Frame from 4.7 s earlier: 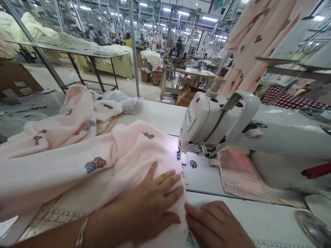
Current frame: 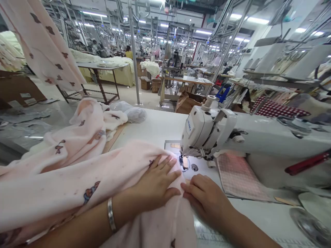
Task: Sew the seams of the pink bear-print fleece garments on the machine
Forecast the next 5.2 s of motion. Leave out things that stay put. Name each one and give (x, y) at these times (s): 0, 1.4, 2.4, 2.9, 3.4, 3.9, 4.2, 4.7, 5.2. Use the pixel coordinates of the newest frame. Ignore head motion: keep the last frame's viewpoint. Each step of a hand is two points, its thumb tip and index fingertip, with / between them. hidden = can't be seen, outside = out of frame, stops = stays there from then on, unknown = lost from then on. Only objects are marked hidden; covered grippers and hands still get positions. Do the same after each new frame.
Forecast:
pink bear-print fleece garment: (109, 179) (120, 165) (117, 158) (115, 158) (115, 160) (112, 162) (113, 162) (117, 156) (118, 156)
left hand: (180, 191)/(181, 174) (177, 160)/(175, 163) (170, 187)/(170, 190) (169, 182)/(171, 185) (171, 192)/(173, 190) (168, 201)/(173, 196) (172, 193)/(176, 183) (177, 171)/(181, 161) (177, 172)/(181, 164)
right hand: (188, 191)/(183, 188) (186, 184)/(188, 182) (181, 200)/(176, 193) (179, 213)/(172, 193) (182, 194)/(179, 193) (179, 202)/(174, 204) (182, 202)/(176, 199) (188, 174)/(182, 170) (190, 176)/(184, 173)

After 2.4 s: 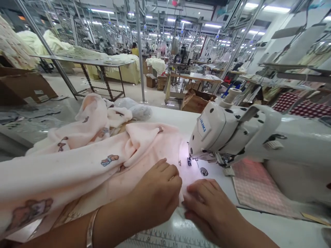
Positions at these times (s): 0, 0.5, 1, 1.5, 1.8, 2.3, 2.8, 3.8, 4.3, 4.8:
pink bear-print fleece garment: (119, 158) (117, 159) (117, 160) (114, 163) (115, 162) (119, 156) (120, 157) (120, 157) (120, 157) (117, 172)
left hand: (176, 194)/(177, 198) (175, 189)/(177, 191) (177, 199)/(180, 197) (174, 209)/(180, 204) (178, 201)/(182, 189) (183, 174)/(188, 163) (184, 176)/(188, 167) (187, 178)/(183, 182) (188, 167)/(185, 170) (177, 189)/(176, 193)
right hand: (189, 209)/(183, 201) (186, 224)/(178, 200) (190, 202)/(186, 201) (187, 212)/(181, 214) (191, 212)/(183, 208) (196, 179)/(190, 174) (199, 182)/(192, 177) (207, 167)/(198, 173) (201, 169)/(199, 165) (197, 185)/(191, 180)

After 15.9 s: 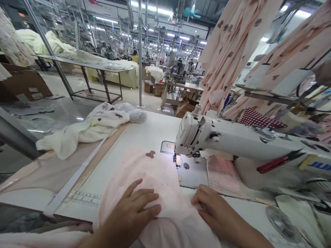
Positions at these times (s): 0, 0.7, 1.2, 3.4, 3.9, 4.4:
pink bear-print fleece garment: (142, 180) (138, 177) (134, 176) (130, 177) (132, 183) (129, 182)
pink fleece facing strip: (173, 234) (182, 237) (177, 227) (169, 195) (176, 205) (158, 192)
left hand: (155, 209)/(160, 210) (143, 211)/(149, 213) (148, 205)/(147, 212) (177, 176)/(177, 164) (177, 195)/(177, 185) (170, 175)/(172, 161)
right hand: (201, 208)/(195, 205) (228, 210)/(222, 198) (201, 222)/(194, 201) unknown

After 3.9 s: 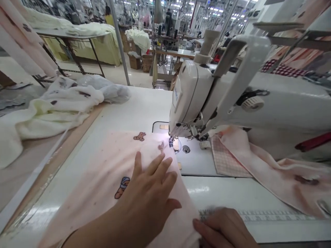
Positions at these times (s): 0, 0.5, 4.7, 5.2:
pink fleece facing strip: (176, 207) (151, 192) (155, 192) (162, 197)
left hand: (176, 192)/(176, 178) (165, 167)/(167, 146) (164, 156)/(162, 155) (178, 178)/(174, 151)

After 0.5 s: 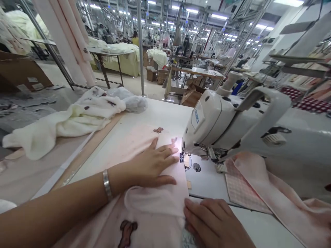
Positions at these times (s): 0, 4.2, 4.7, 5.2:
pink bear-print fleece garment: (122, 189) (126, 195) (128, 189) (138, 196)
pink fleece facing strip: (160, 207) (163, 208) (172, 215) (171, 213)
left hand: (176, 182)/(179, 161) (175, 170)/(173, 169) (189, 197)/(186, 167) (193, 186)/(182, 183)

